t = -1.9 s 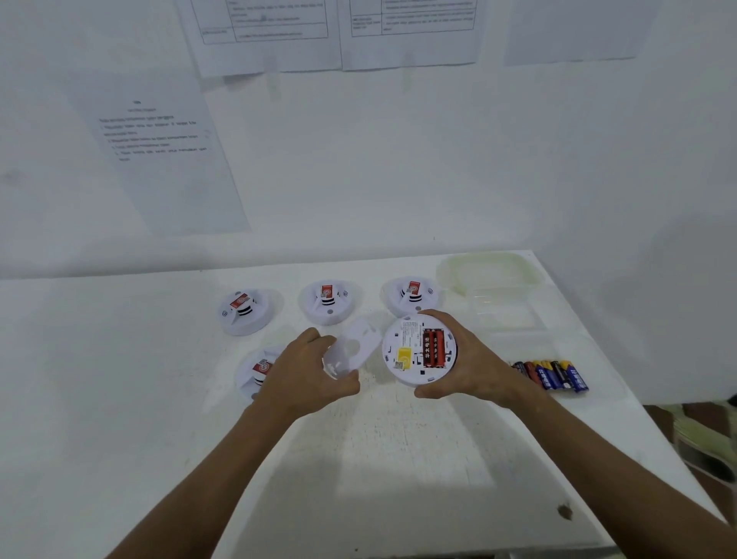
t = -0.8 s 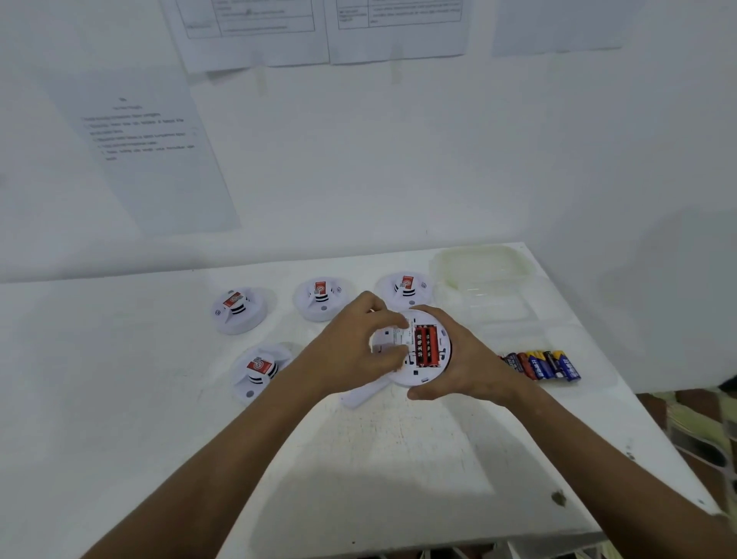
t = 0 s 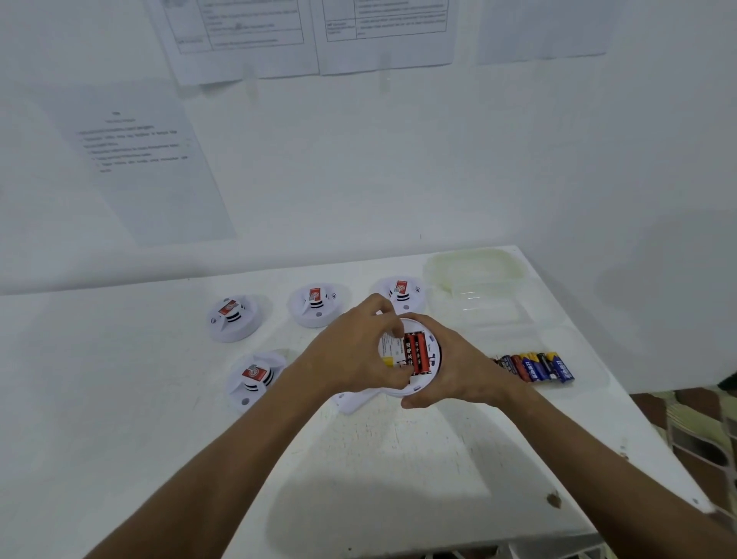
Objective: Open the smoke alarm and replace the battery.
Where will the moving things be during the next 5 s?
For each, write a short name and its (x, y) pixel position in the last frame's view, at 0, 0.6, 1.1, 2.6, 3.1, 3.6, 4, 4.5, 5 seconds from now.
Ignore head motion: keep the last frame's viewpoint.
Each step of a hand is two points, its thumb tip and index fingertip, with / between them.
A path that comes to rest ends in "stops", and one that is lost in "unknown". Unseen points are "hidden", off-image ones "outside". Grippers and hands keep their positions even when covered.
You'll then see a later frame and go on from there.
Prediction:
white smoke alarm: (407, 356) (399, 351) (398, 360) (395, 364) (396, 365) (396, 367) (398, 352) (392, 344) (483, 305)
red AA battery: (411, 354) (402, 348) (401, 355) (392, 362) (392, 363) (395, 355) (398, 350) (388, 340) (454, 285)
red AA battery: (423, 353) (415, 347) (413, 355) (402, 359) (403, 360) (406, 363) (411, 345) (409, 340) (503, 303)
left hand: (416, 371)/(410, 332) (410, 365)/(392, 348) (407, 377)/(388, 361) (406, 376)/(393, 340) (402, 378)/(391, 348) (395, 362)/(398, 350) (393, 362)/(399, 346) (396, 348)/(392, 343) (446, 288)/(454, 278)
right hand: (402, 397)/(393, 323) (399, 395)/(391, 315) (399, 403)/(388, 323) (393, 408)/(379, 331) (394, 407)/(379, 332) (393, 405)/(380, 332) (395, 392)/(385, 319) (389, 386)/(386, 311) (477, 347)/(480, 276)

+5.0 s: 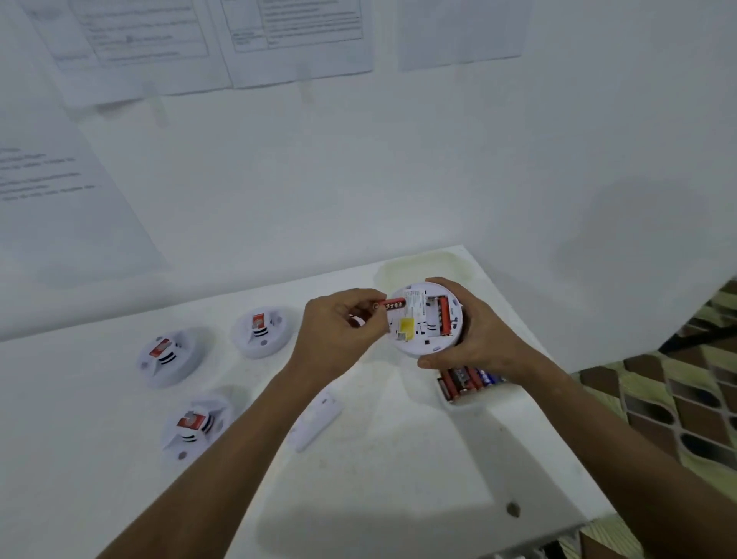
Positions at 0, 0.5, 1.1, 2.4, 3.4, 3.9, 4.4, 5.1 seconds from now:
white smoke alarm: (425, 319) (502, 294) (495, 300) (478, 313) (472, 316) (472, 317) (473, 311) (472, 311)
red AA battery: (390, 304) (418, 321) hidden hidden hidden hidden hidden hidden
red AA battery: (444, 316) (533, 286) (524, 292) (500, 304) (493, 306) stops
left hand: (383, 309)/(390, 297) (430, 320)/(427, 316) (430, 328)/(424, 324) (489, 310)/(488, 292) (468, 308)/(474, 288) (467, 306)/(474, 296) (474, 307)/(474, 308) (470, 307)/(472, 294)
right hand: (423, 364)/(419, 290) (509, 336)/(494, 270) (502, 340)/(486, 276) (483, 353)/(458, 283) (478, 355)/(452, 283) (476, 355)/(449, 287) (477, 348)/(452, 279) (472, 348)/(453, 284)

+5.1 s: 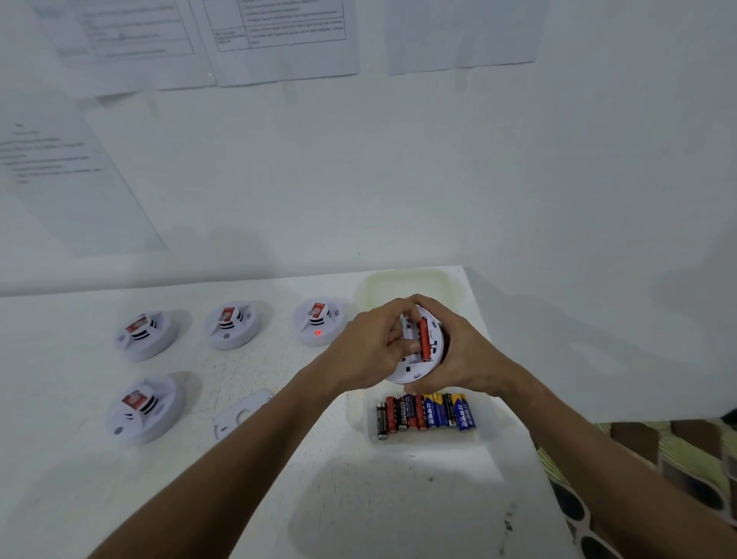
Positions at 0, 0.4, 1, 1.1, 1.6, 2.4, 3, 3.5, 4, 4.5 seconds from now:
white smoke alarm: (415, 343) (419, 343) (449, 322) (449, 322) (454, 333) (543, 387) (532, 388) (498, 375) (489, 372) (478, 367)
red AA battery: (424, 339) (424, 338) (385, 318) (391, 336) (390, 342) (389, 354) stops
blue and yellow AA battery: (459, 413) (459, 413) (459, 413) (459, 413) (459, 413) (458, 407) (458, 369) (497, 344) (493, 354) (488, 363)
left hand: (414, 339)/(417, 326) (419, 327)/(410, 326) (387, 300)/(382, 296) (399, 320)/(396, 315) (394, 345)/(385, 341) (477, 430)/(460, 384) (462, 387)/(459, 368) (504, 359)/(506, 329) (486, 381)/(491, 372) (498, 388)/(483, 333)
right hand: (408, 384)/(398, 311) (414, 382)/(406, 309) (451, 368)/(446, 294) (451, 368)/(448, 295) (457, 380)/(452, 306) (542, 437)/(542, 352) (533, 441)/(533, 354) (490, 421)/(489, 337) (482, 419)/(480, 339) (477, 414)/(472, 334)

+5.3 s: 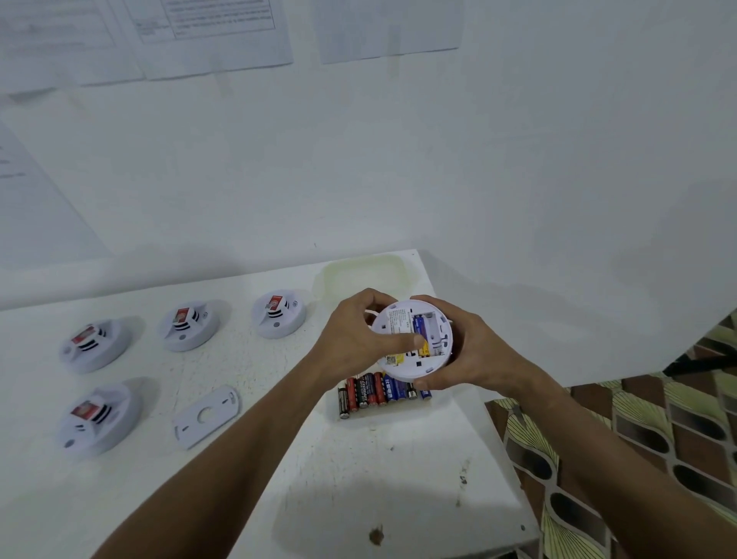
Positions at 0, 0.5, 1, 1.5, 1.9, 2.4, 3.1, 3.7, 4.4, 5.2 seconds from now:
white smoke alarm: (412, 339) (468, 344) (473, 351) (472, 349) (457, 341) (412, 346) (389, 348) (333, 355) (282, 353) (248, 358)
blue and yellow AA battery: (420, 335) (479, 339) (485, 348) (483, 346) (466, 338) (414, 345) (392, 351) (331, 362) (282, 351) (245, 355)
blue and yellow AA battery: (425, 392) (425, 392) (421, 381) (425, 386) (403, 322) (424, 331) (402, 344) (343, 354) (299, 346) (264, 348)
left hand: (422, 337)/(401, 310) (417, 378)/(410, 356) (435, 396)/(423, 371) (426, 385)/(421, 376) (404, 313)/(396, 308) (427, 319)/(424, 309) (402, 328)/(404, 329) (338, 342)/(342, 340) (217, 367)/(219, 348) (206, 442)/(185, 422)
right hand: (419, 383)/(407, 311) (470, 386)/(466, 317) (476, 397)/(472, 323) (473, 394)/(471, 322) (460, 387)/(454, 316) (410, 385)/(400, 310) (389, 386)/(374, 311) (334, 396)/(315, 320) (295, 399)/(273, 325) (265, 405)/(238, 332)

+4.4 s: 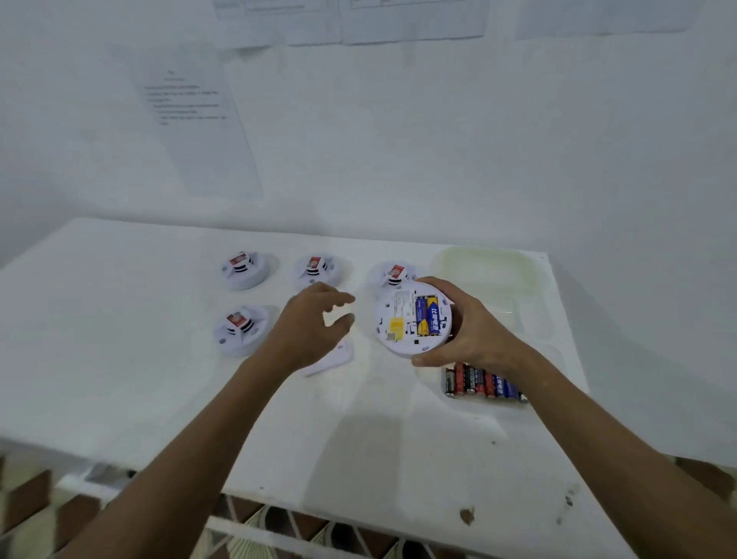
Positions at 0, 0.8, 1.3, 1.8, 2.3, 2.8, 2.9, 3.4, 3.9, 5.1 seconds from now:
white smoke alarm: (415, 318) (381, 314) (383, 310) (389, 305) (386, 308) (383, 302) (382, 304) (383, 302) (381, 303) (390, 307)
white oval mounting plate: (330, 356) (323, 355) (321, 290) (372, 295) (384, 298) (380, 295) (378, 296) (378, 296) (377, 297) (386, 302)
blue and yellow AA battery: (421, 316) (388, 311) (392, 308) hidden hidden hidden hidden hidden hidden hidden
blue and yellow AA battery: (433, 316) (399, 309) (402, 307) hidden hidden hidden hidden hidden hidden hidden
left hand: (352, 314)/(355, 298) (322, 376)/(306, 354) (337, 310)/(313, 297) (361, 323)/(374, 290) (377, 321)/(387, 275) (375, 316)/(387, 270) (374, 317)/(384, 269) (381, 308)/(388, 275) (383, 309)/(385, 269) (378, 328)/(389, 289)
right hand: (418, 364)/(410, 290) (388, 360)/(377, 289) (388, 358)/(382, 283) (385, 349)/(384, 270) (388, 350)/(386, 273) (384, 345)/(382, 269) (383, 345)/(382, 270) (383, 345)/(384, 269) (380, 344)/(381, 268) (392, 349)/(379, 275)

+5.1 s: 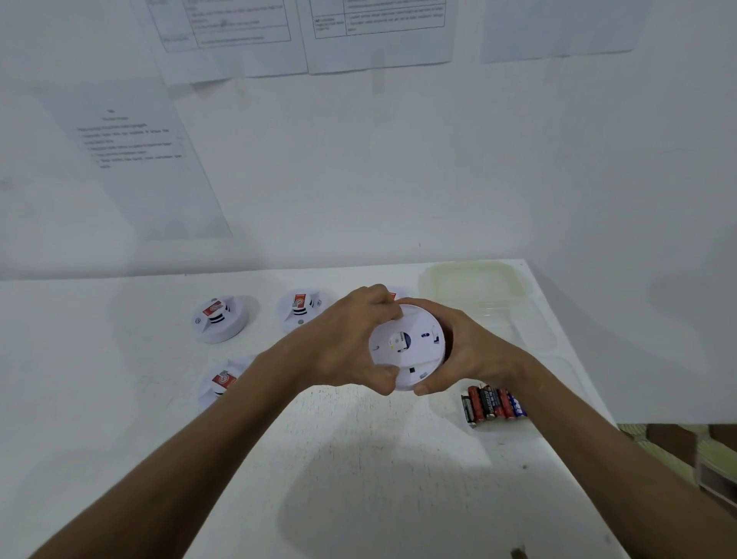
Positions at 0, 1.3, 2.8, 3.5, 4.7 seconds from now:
white smoke alarm: (407, 347) (404, 313) (390, 333) (375, 360) (372, 347)
white oval mounting plate: (402, 342) (403, 303) hidden hidden hidden
left hand: (402, 375)/(401, 328) (381, 338)/(382, 300) (385, 377)/(374, 286) (361, 397)/(367, 322) (362, 393)/(359, 303)
right hand: (415, 392)/(387, 312) (406, 335)/(398, 291) (397, 382)/(392, 298) (385, 404)/(380, 318) (380, 394)/(377, 309)

